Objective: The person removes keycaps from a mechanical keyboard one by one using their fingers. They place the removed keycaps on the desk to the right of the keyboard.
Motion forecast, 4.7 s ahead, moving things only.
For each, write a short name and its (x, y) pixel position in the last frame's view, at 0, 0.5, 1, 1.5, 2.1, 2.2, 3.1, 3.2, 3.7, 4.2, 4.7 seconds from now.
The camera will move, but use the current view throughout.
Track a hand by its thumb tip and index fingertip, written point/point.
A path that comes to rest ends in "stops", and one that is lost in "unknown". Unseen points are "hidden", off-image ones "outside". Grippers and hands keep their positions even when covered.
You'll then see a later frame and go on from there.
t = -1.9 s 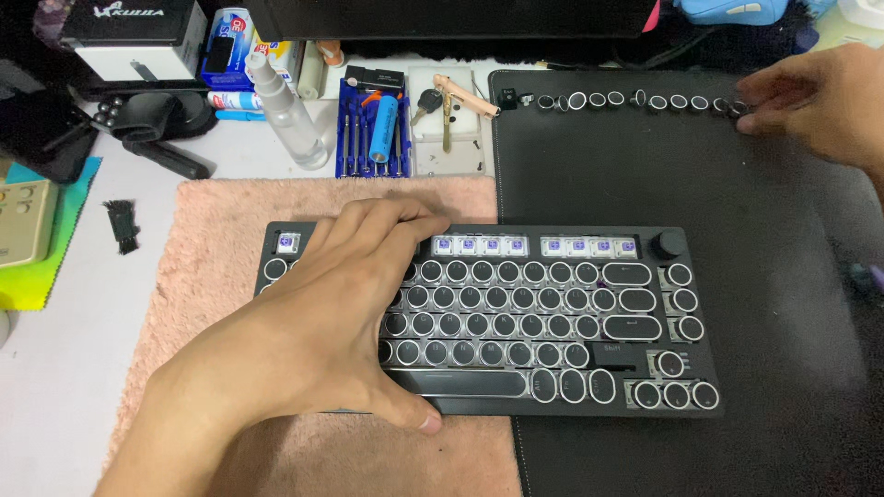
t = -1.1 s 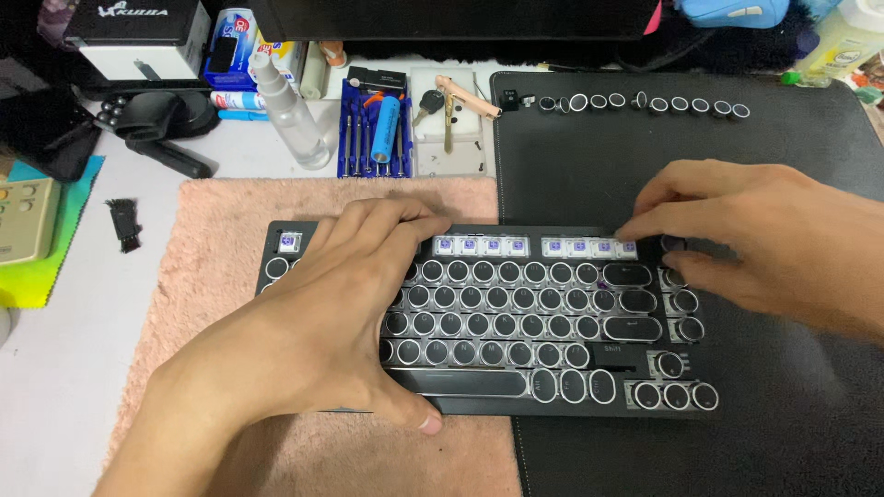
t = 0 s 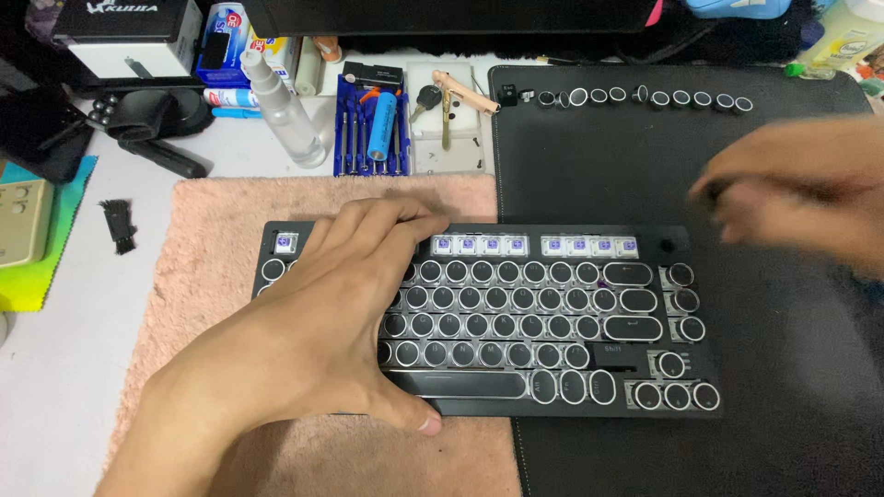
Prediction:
black keyboard knob: (711, 195) (791, 123) (772, 110) stops
round black keycap: (272, 269) (272, 269) (272, 269) (272, 269) (272, 269) (272, 269) (269, 268) (266, 262) (381, 222) (513, 176) (515, 118)
left hand: (435, 439)/(455, 228) (435, 437)/(452, 226) (436, 443)/(453, 225) (344, 254)/(347, 214) (294, 268)/(286, 274) (295, 290)/(292, 273) (269, 286)/(263, 298) (263, 283)/(263, 296) (447, 290)/(446, 266) (449, 267)/(440, 217) (311, 291)/(318, 261)
right hand: (709, 236)/(683, 209) (774, 148)/(793, 109) (762, 125)/(775, 90) (784, 90)/(799, 60) (481, 285)/(469, 258) (475, 289)/(461, 267) (477, 283)/(465, 267) (475, 281)/(466, 267) (477, 293)/(470, 247) (514, 200)/(514, 194) (508, 125)/(517, 120)

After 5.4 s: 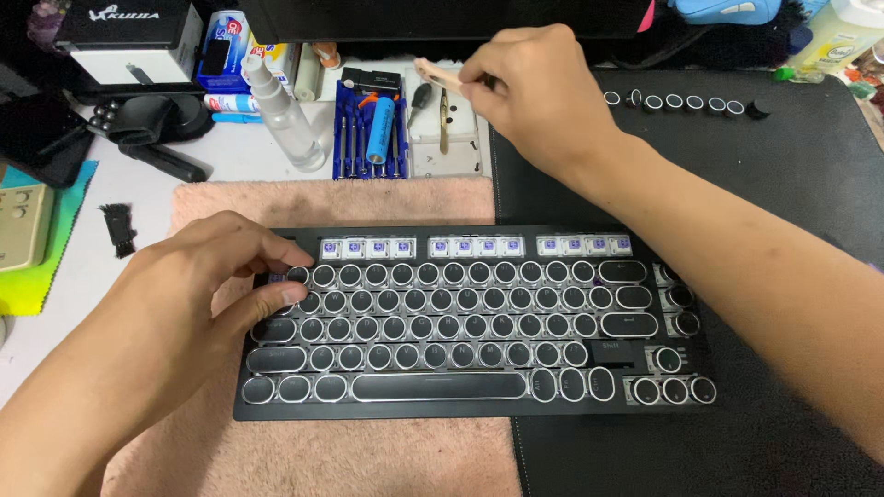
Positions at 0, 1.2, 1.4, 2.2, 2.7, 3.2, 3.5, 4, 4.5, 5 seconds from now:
pink nail clipper with keys: (445, 77) (430, 90) stops
round black keycap: (297, 275) (297, 276) (289, 272) (478, 157) (533, 120) stops
round black keycap: (349, 275) (349, 275) (349, 275) (349, 275) (349, 275) (349, 275) (353, 253) (397, 213) (535, 151) (553, 117)
left hand: (297, 294)/(302, 268) (311, 288)/(304, 266) (301, 300)/(295, 273) (461, 223)/(428, 146) (356, 281)/(370, 275) (358, 301)/(360, 277) (372, 264)/(356, 270) (399, 207)/(417, 233) (383, 257)/(391, 266) (365, 298)/(370, 270)
right hand: (474, 89)/(465, 88) (418, 236)/(417, 236) (418, 248)/(412, 224) (479, 173)/(473, 167) (535, 113)/(540, 116) (515, 122)/(517, 128) (412, 270)/(400, 260) (399, 230)/(398, 199) (530, 164)/(533, 158) (550, 128)/(557, 124)

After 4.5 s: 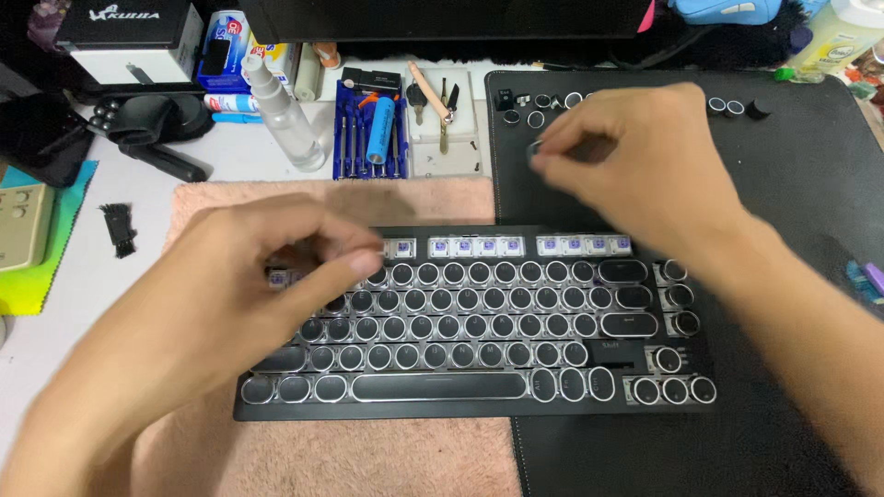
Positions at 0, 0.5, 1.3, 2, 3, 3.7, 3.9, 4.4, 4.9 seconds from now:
round black keycap: (535, 150) (553, 117) (553, 118) (553, 118) (549, 111) stops
round black keycap: (324, 275) (324, 275) (327, 274) (378, 221) hidden hidden hidden hidden hidden
left hand: (383, 257)/(391, 266) (365, 298)/(370, 270) (344, 284)/(337, 267) (378, 235)/(364, 271) (539, 133)/(537, 105) (524, 125)/(526, 115) (520, 133)/(521, 119) (417, 195)/(406, 185) (370, 298)/(376, 259)
right hand: (530, 164)/(533, 158) (550, 128)/(557, 124) (424, 297)/(426, 275) (427, 249)/(420, 221) (550, 119)/(559, 94) (552, 120)/(548, 109) (553, 119)/(557, 110) (556, 122)/(565, 119) (486, 153)/(495, 152)

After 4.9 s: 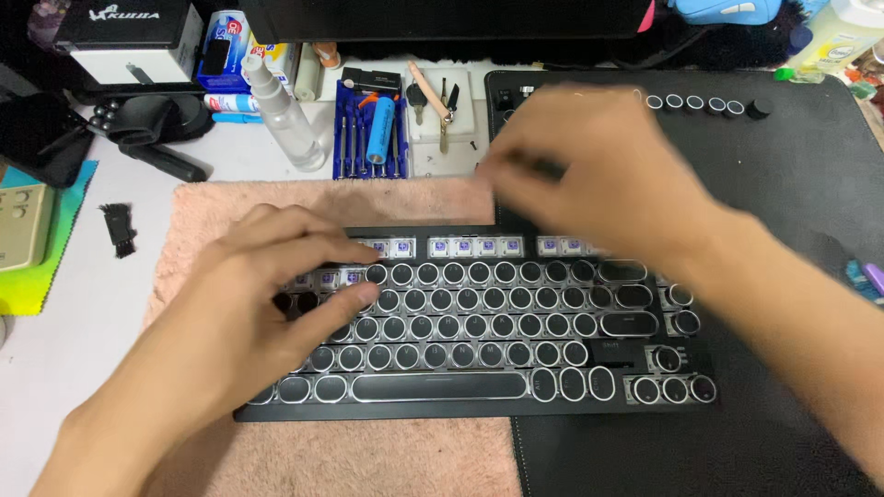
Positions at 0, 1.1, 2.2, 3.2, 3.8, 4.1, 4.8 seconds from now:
round black keycap: (376, 275) (376, 265) (560, 147) (578, 114) stops
round black keycap: (402, 275) (401, 273) (632, 139) (596, 118) stops
left hand: (370, 299)/(375, 260) (380, 267)/(375, 287) (563, 142)/(558, 141) (574, 104)/(572, 100) (521, 143)/(526, 141) (380, 169)/(393, 165) (387, 214)/(399, 209)
right hand: (485, 154)/(494, 153) (397, 262)/(406, 271) (637, 148)/(627, 129) (603, 117)/(602, 110) (597, 123)/(599, 108) (586, 127)/(581, 111) (432, 281)/(426, 273)

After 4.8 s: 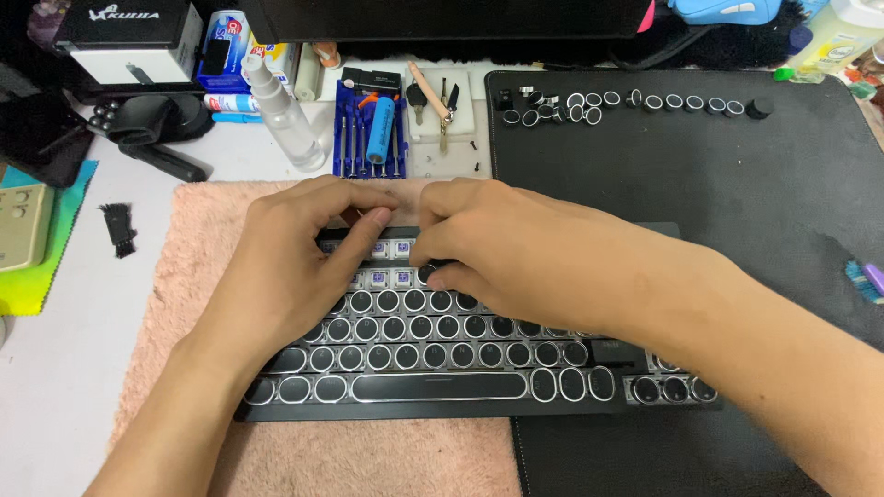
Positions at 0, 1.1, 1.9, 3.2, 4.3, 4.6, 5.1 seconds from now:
round black keycap: (428, 273) (646, 120) hidden (608, 115) stops
round black keycap: (454, 273) (454, 273) (454, 273) (649, 121) (627, 107) stops
round black keycap: (479, 272) (479, 272) (479, 272) (479, 272) (479, 272) (477, 265) (460, 240)
right hand: (432, 283)/(426, 275) (647, 124)/(647, 115) (553, 150)/(554, 142) (653, 109)/(658, 120) (504, 227)/(493, 217) (476, 270)/(476, 283) (452, 267)/(471, 284)

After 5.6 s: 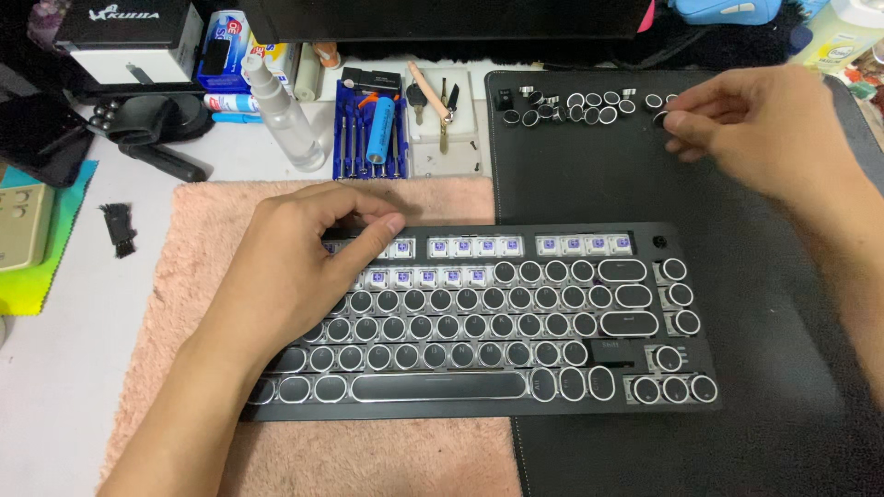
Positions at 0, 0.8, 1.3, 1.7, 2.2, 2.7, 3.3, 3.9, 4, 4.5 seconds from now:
round black keycap: (663, 120) (641, 117) stops
round black keycap: (504, 272) (504, 272) (503, 257) (554, 207) (664, 123) (662, 114) stops
round black keycap: (530, 271) (530, 271) (530, 271) (530, 271) (530, 271) (530, 271) (530, 265) (650, 156) (706, 130) (681, 124)
right hand: (671, 121)/(673, 119) (566, 188)/(557, 176) (495, 269)/(508, 284) (553, 208)/(542, 221) (672, 121)/(678, 120) (683, 116)/(682, 104) (528, 266)/(529, 276) (655, 153)/(645, 173) (705, 109)/(705, 133) (689, 117)/(693, 120)

